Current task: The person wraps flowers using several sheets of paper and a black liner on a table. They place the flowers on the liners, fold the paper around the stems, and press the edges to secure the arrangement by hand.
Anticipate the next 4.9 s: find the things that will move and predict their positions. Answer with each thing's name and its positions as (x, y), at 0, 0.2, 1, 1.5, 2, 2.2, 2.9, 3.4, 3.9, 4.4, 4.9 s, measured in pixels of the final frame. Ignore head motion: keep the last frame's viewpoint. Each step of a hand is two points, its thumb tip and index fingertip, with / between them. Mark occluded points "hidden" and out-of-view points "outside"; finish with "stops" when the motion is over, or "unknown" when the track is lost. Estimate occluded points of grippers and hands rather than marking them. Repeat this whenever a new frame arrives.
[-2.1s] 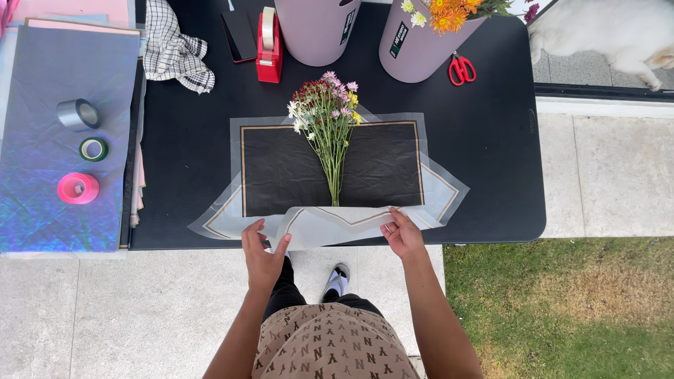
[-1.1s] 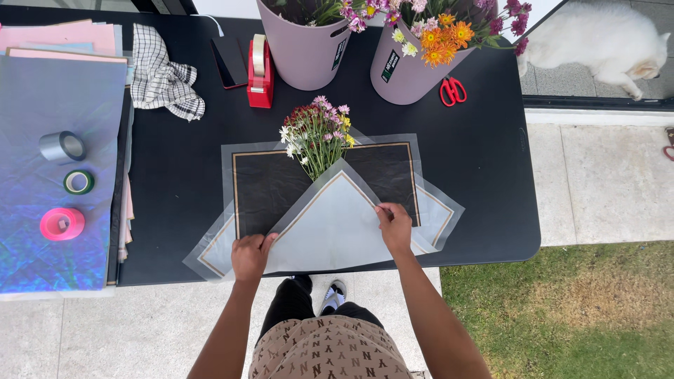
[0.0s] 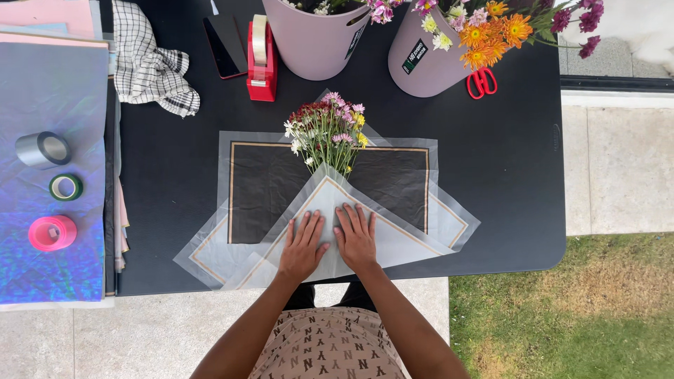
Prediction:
translucent white wrapping sheet with gold border: (329, 226) (330, 226) (330, 219) (327, 220) (330, 224) (328, 224) (315, 230) (313, 228) (319, 227) (311, 225) (319, 224)
left hand: (329, 242)/(323, 219) (326, 243)/(320, 217) (353, 239)/(363, 227) (367, 234)/(364, 211) (375, 235)/(364, 208) (375, 235)/(363, 208) (359, 220)/(354, 209) (364, 240)/(363, 208) (369, 233)/(362, 212) (371, 230)/(363, 221) (380, 247)/(363, 211)
right hand: (336, 229)/(337, 209) (339, 229)/(339, 209) (343, 231)/(343, 207) (434, 256)/(457, 264) (416, 244)/(423, 245) (415, 247)/(424, 246) (387, 271)/(380, 256) (372, 270)/(366, 250) (355, 272)/(346, 254) (385, 266)/(382, 247) (423, 251)/(437, 247)

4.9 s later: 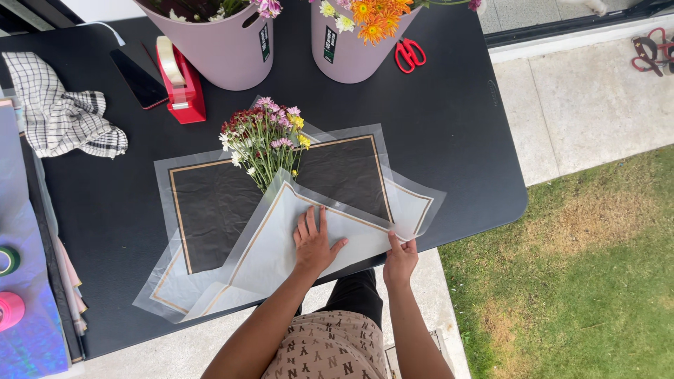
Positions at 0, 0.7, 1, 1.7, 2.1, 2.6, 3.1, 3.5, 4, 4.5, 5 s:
left hand: (347, 240)/(322, 208) (347, 239)/(331, 213) (349, 238)/(337, 211) (353, 243)/(335, 216) (349, 243)/(337, 211) (348, 239)/(339, 212) (346, 242)/(344, 229) (358, 234)/(364, 216) (361, 251)/(359, 218) (357, 255)/(358, 231) (355, 253)/(352, 239)
right hand: (391, 233)/(404, 225) (367, 241)/(364, 226) (391, 230)/(394, 223) (360, 247)/(346, 232) (370, 247)/(356, 228) (379, 242)/(367, 221) (375, 243)/(361, 221) (374, 250)/(372, 235) (367, 248)/(358, 231) (340, 250)/(322, 240) (345, 249)/(326, 241)

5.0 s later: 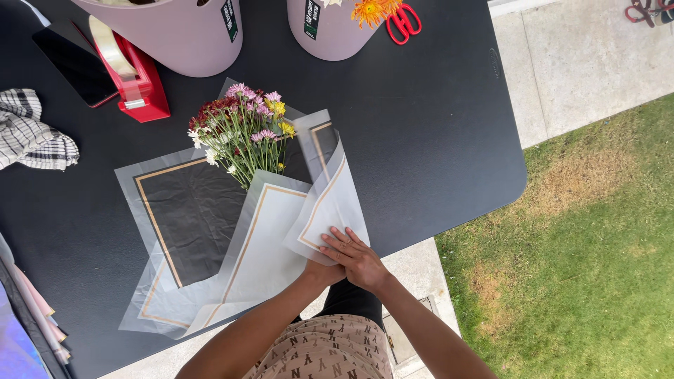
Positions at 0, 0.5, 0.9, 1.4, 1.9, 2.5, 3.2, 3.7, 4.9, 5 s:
left hand: (351, 257)/(347, 241) (326, 257)/(323, 261) (306, 236)/(316, 229) (313, 232)/(318, 216) (315, 234)/(319, 218) (316, 234)/(318, 213) (320, 241)/(316, 212) (298, 229)/(312, 212) (302, 224)/(308, 207) (301, 224)/(307, 207)
right hand: (340, 254)/(319, 248) (344, 247)/(325, 235) (338, 248)/(320, 235) (363, 249)/(349, 231) (371, 247)/(361, 230) (369, 251)/(361, 231) (368, 251)/(363, 234) (364, 258)/(355, 248) (339, 246)/(327, 229) (338, 245)/(328, 228)

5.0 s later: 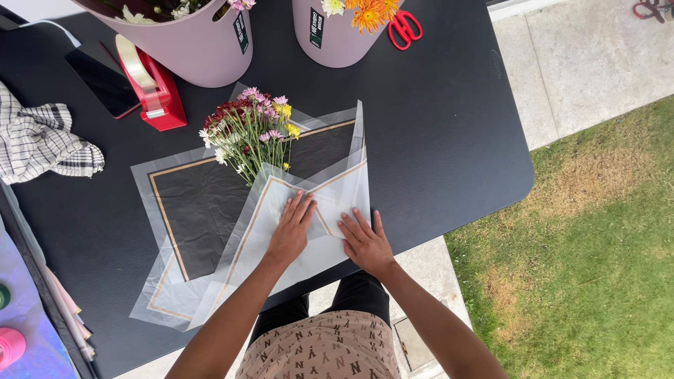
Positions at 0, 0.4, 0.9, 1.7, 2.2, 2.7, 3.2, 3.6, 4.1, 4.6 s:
left hand: (310, 220)/(315, 203) (303, 221)/(317, 201) (315, 221)/(316, 216) (296, 212)/(310, 204) (291, 208)/(276, 184) (279, 196)/(274, 177) (321, 220)/(325, 195) stops
right hand: (345, 240)/(336, 222) (342, 237)/(336, 225) (342, 242)/(340, 227) (355, 251)/(339, 239) (349, 251)/(329, 234) (325, 263)/(321, 235) (323, 267)/(321, 236) (351, 258)/(362, 237) (340, 242)/(349, 234) (334, 244)/(334, 254)

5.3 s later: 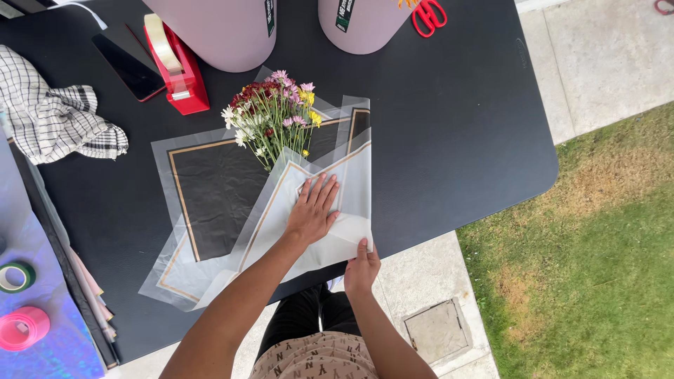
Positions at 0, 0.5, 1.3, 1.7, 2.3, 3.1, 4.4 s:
translucent white wrapping sheet with gold border: (280, 213) (281, 214) (279, 214) (277, 215) (273, 220) stops
left hand: (339, 212)/(338, 184) (347, 221)/(339, 184) (346, 236)/(338, 188) (344, 222)/(339, 186) (321, 207)/(317, 183) (303, 221)/(309, 195) (301, 223)/(307, 200)
right hand: (364, 239)/(366, 230) (353, 246)/(357, 230) (339, 245)/(358, 236) (337, 234)/(346, 229) (340, 241)/(345, 224) (311, 258)/(301, 236) (316, 267)/(298, 254)

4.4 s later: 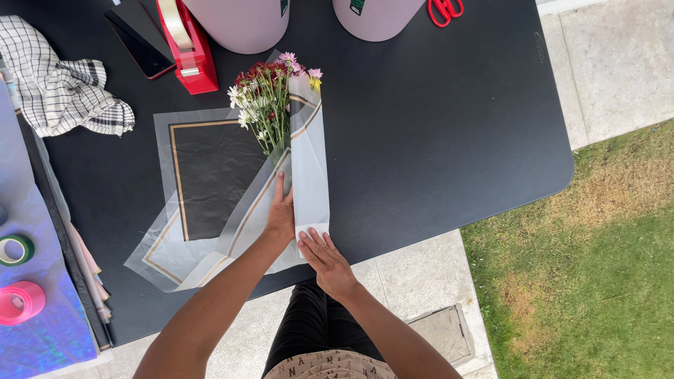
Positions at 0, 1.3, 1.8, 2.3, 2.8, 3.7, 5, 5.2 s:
translucent white wrapping sheet with gold border: (270, 208) (271, 207) (273, 209) (267, 206) (263, 207) (258, 208) (249, 210) (250, 208)
left hand: (301, 212)/(309, 189) (285, 153)/(268, 140) (280, 145)/(261, 130) (302, 228)/(307, 210) (309, 252)/(305, 212) (308, 253)/(304, 213) (296, 250)/(297, 209) (295, 253)/(296, 207)
right hand: (315, 256)/(297, 242) (297, 265)/(293, 239) (293, 275)/(295, 239) (296, 275)/(298, 240) (315, 245)/(332, 240) (318, 236)/(329, 234) (300, 264)/(291, 247) (303, 265)/(293, 247)

